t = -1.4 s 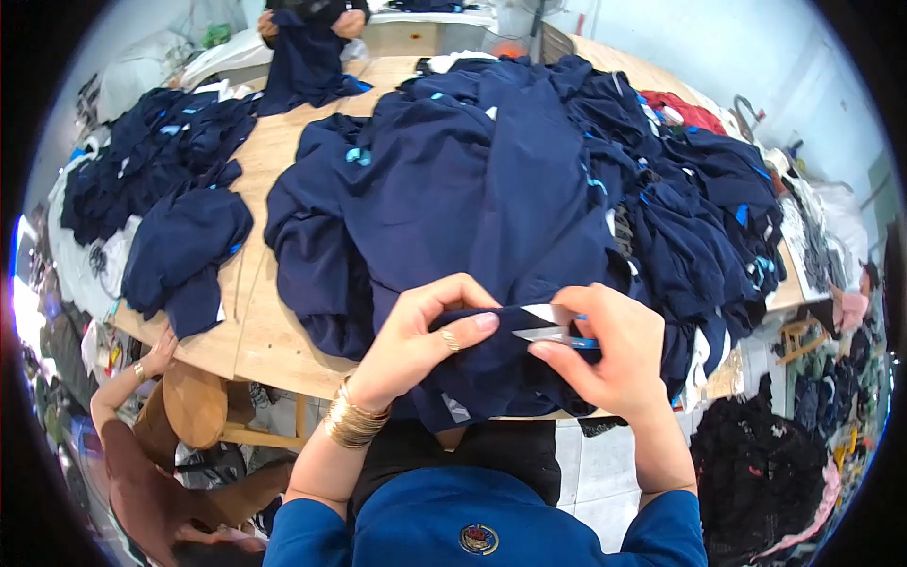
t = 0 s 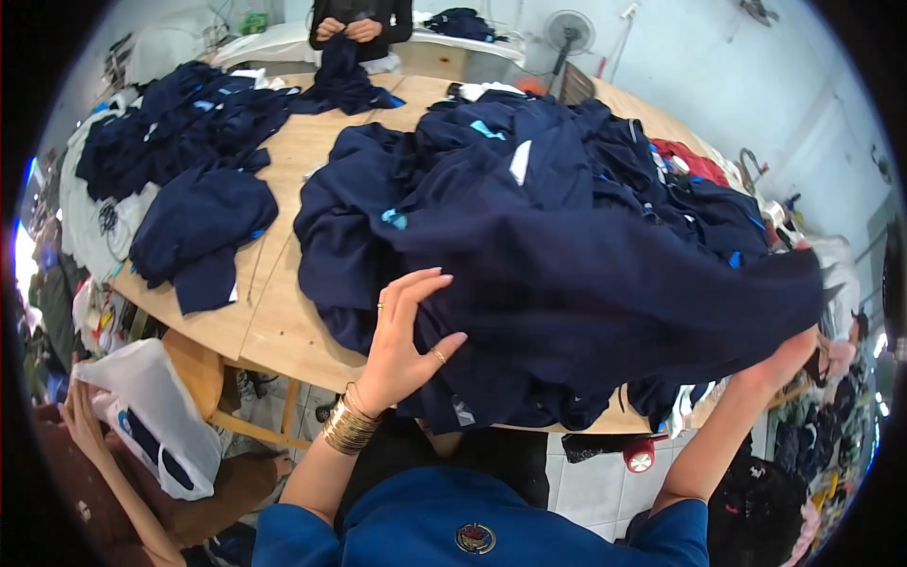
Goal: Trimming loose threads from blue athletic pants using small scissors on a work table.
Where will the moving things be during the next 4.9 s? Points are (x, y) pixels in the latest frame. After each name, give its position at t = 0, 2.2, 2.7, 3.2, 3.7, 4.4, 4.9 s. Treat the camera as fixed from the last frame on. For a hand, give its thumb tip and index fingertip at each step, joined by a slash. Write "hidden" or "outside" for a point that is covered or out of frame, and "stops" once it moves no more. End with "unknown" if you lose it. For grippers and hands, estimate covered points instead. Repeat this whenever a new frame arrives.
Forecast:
small blue-handled thread snips: (826, 301) hidden (712, 425) (690, 359) (560, 265) (535, 324) (522, 392)
navy pants with white and turquoise trim: (595, 298) (803, 206) (688, 312) stops
left hand: (460, 334)/(449, 278) (479, 352)/(484, 353) (451, 353)/(457, 354) (443, 343)/(450, 342) (446, 254)/(439, 226) (488, 314)/(485, 309) (496, 337)/(503, 321)

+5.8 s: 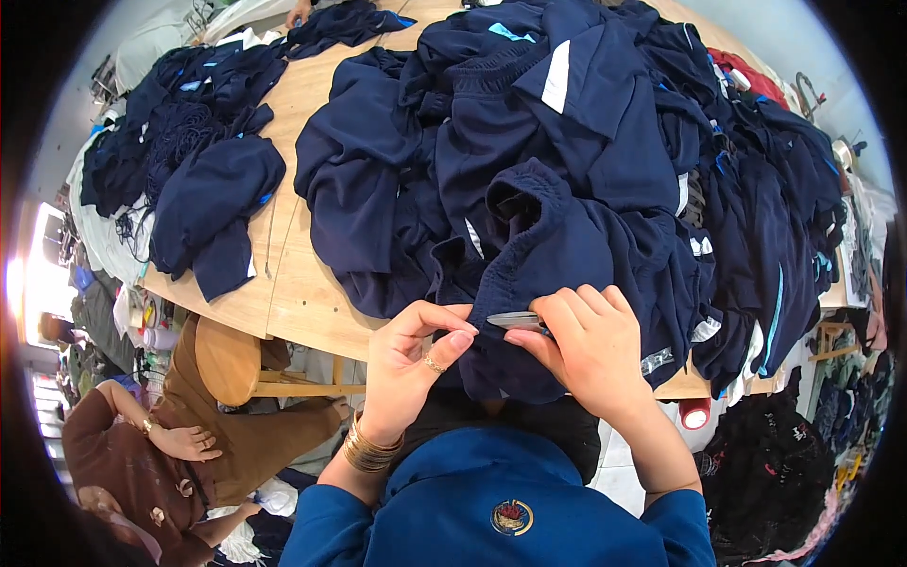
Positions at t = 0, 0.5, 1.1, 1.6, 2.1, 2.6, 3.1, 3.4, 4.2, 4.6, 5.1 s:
small blue-handled thread snips: (522, 322) (515, 323) (573, 290) (609, 342) (586, 365) (574, 393) (581, 405) (626, 420) (850, 191) (821, 205) hidden
navy pants with bright blue trim: (541, 276) (545, 277) (539, 297) (530, 280) (537, 291) (540, 292) (537, 303) (549, 309) (589, 322) (563, 280) (668, 313)
left hand: (466, 337)/(465, 325) (471, 339)/(470, 327) (470, 318)/(466, 317) (492, 280)/(485, 273) (483, 337)/(505, 315) (488, 283)/(507, 268) (490, 285)/(504, 255) (498, 287)/(502, 231) (728, 391)/(751, 254) (746, 80)/(719, 76) (132, 22)/(130, 37)
right hand: (512, 340)/(542, 314) (509, 341)/(538, 318) (573, 303)/(586, 288) (575, 331)/(585, 310) (552, 360)/(562, 343) (537, 390)/(566, 386) (547, 408)/(571, 400) (589, 423)/(613, 416) (834, 159)/(760, 79) (770, 284)/(772, 254) (872, 291)/(871, 296)

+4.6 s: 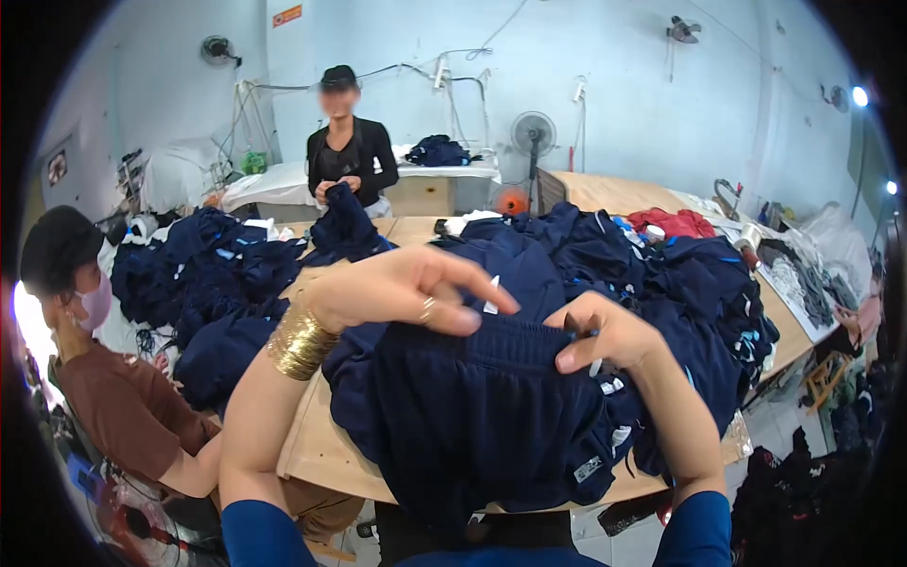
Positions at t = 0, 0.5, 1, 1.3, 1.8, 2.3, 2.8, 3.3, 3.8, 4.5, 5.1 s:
small blue-handled thread snips: (578, 329) (739, 306) (647, 302) (680, 379) (709, 386) (599, 357) (711, 374) (719, 364) (614, 332) (622, 434) (600, 358)
navy pants with bright blue trim: (489, 411) (584, 422) (614, 428) (587, 436) (559, 416) (558, 433) (535, 417) (540, 412) (515, 428) (536, 434) (480, 391)
left hand: (475, 327)/(496, 316) (265, 226)/(260, 233) (592, 390)/(590, 378) (521, 401)/(528, 392) (411, 313)/(411, 314) (571, 395)/(580, 364) (408, 315)/(398, 318) (387, 320)/(379, 320) (428, 366)/(419, 362) (491, 401)/(491, 376) (449, 260)/(432, 235)
right hand: (550, 370)/(562, 360) (716, 331)/(726, 334) (624, 333)/(631, 336) (664, 417)/(670, 402) (693, 415)/(677, 402) (588, 382)/(600, 379) (697, 405)/(699, 394) (702, 400)/(717, 379) (612, 351)/(616, 339) (609, 430)/(616, 420) (596, 359)/(598, 351)

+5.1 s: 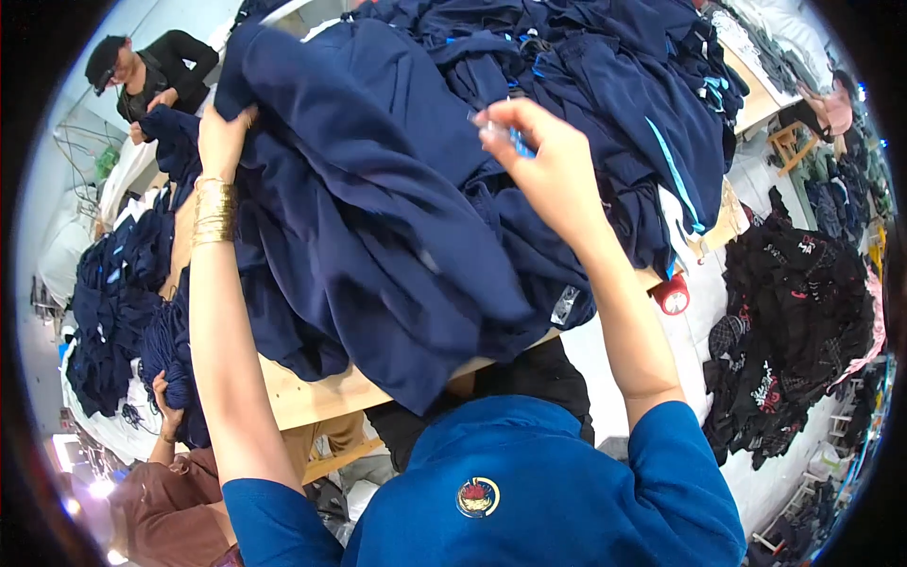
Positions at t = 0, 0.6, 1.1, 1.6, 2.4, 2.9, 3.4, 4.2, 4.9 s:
small blue-handled thread snips: (507, 136) (465, 241) (490, 208) (534, 212) (469, 215) (488, 180) (497, 189) (483, 294) (489, 295)
navy pants with bright blue trim: (383, 227) (364, 210) (354, 205) (359, 215) (345, 209) (342, 195) (341, 203) (361, 192) (368, 181)
left hand: (263, 107)/(234, 95) (419, 293)/(399, 267) (378, 297)/(382, 285) (377, 329)/(371, 311) (417, 262)/(417, 246) (400, 281)/(411, 249) (397, 289)/(413, 255) (439, 283)/(446, 278) (447, 283)/(454, 278)
right hand: (501, 140)/(500, 126) (466, 240)/(459, 215) (460, 218)/(472, 234) (511, 216)/(517, 209) (432, 237)/(449, 231) (450, 213)/(463, 213) (459, 219)/(470, 218) (469, 310)/(481, 280) (477, 303)/(487, 287)

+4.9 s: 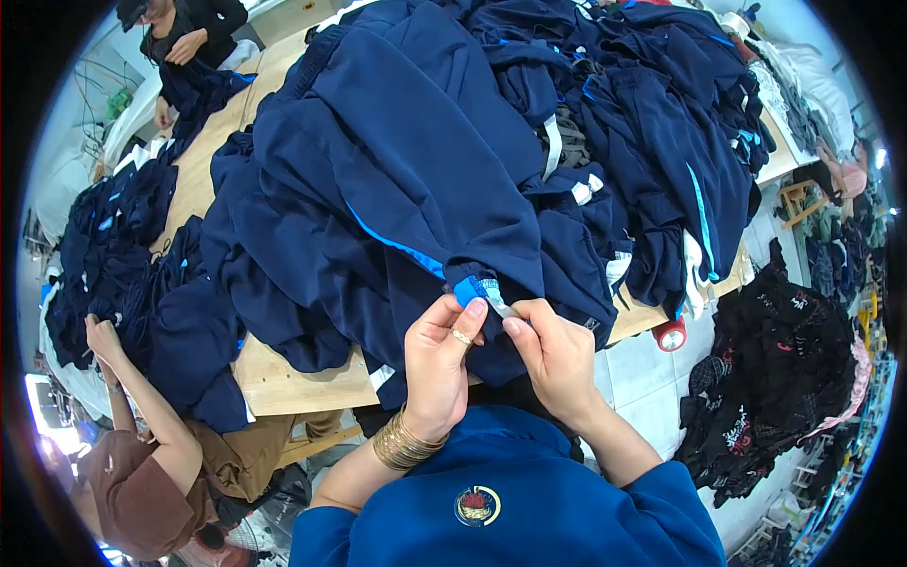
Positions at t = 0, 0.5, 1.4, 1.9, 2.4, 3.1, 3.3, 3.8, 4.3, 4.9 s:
small blue-handled thread snips: (516, 320) (598, 189) (506, 312) (531, 351) (525, 350) (504, 276) (516, 271) (530, 310) (501, 277) (511, 248)
navy pants with bright blue trim: (404, 177) (392, 195) (391, 200) (385, 198) (380, 195) (383, 181) (384, 175) (381, 167) (355, 183) (304, 218)
left hand: (477, 304)/(484, 299) (440, 325)/(437, 301) (449, 312)/(441, 305) (411, 302)/(417, 278) (412, 297)/(417, 279) (456, 304)/(448, 282) (452, 303)/(444, 277) (451, 307)/(431, 274) (455, 299)/(445, 272) (442, 273)/(436, 246)
right hand: (503, 326)/(514, 312) (547, 189)/(548, 213) (515, 312)/(501, 299) (519, 336)/(510, 324) (515, 344)/(495, 328) (472, 287)/(487, 282) (482, 283)/(495, 270) (498, 306)/(487, 269) (484, 282)/(458, 267) (479, 252)/(472, 243)

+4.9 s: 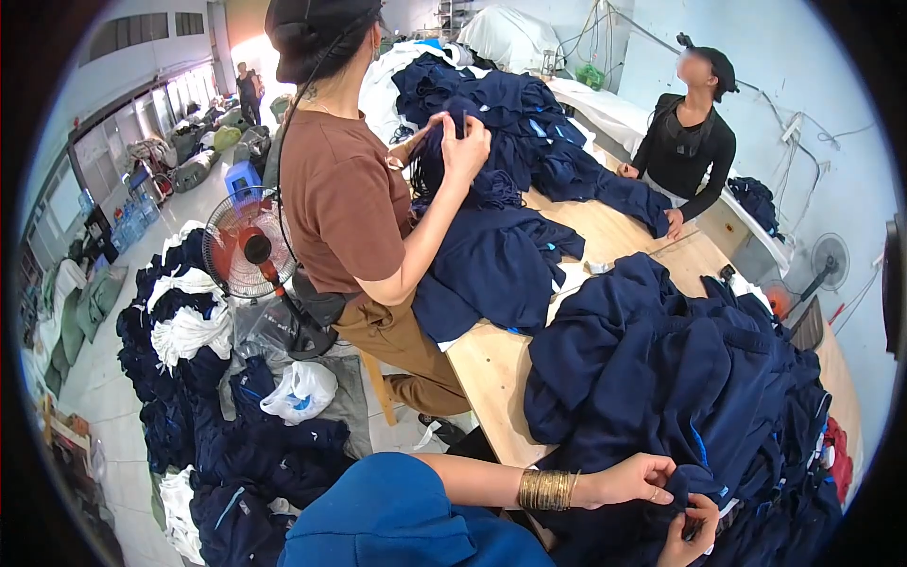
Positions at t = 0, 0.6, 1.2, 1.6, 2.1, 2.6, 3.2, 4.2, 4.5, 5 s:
small blue-handled thread snips: (692, 526) (670, 538) (655, 545) hidden hidden hidden hidden hidden hidden hidden
left hand: (669, 500)/(678, 488) (665, 507)/(671, 510) (652, 512)/(652, 518) (654, 516)/(660, 519) (646, 521)/(647, 520) (661, 523)/(652, 518) (664, 531)/(673, 526) (666, 526)/(668, 515) (667, 528)/(673, 510) (666, 529)/(674, 507)
right hand: (680, 512)/(689, 506) (678, 521)/(681, 510) (654, 524)/(663, 515) (657, 522)/(667, 521) (659, 522)/(662, 527) (661, 535)/(665, 541) (669, 531)/(678, 531) (669, 531)/(681, 527) (671, 526)/(677, 527) (673, 524)/(677, 528)

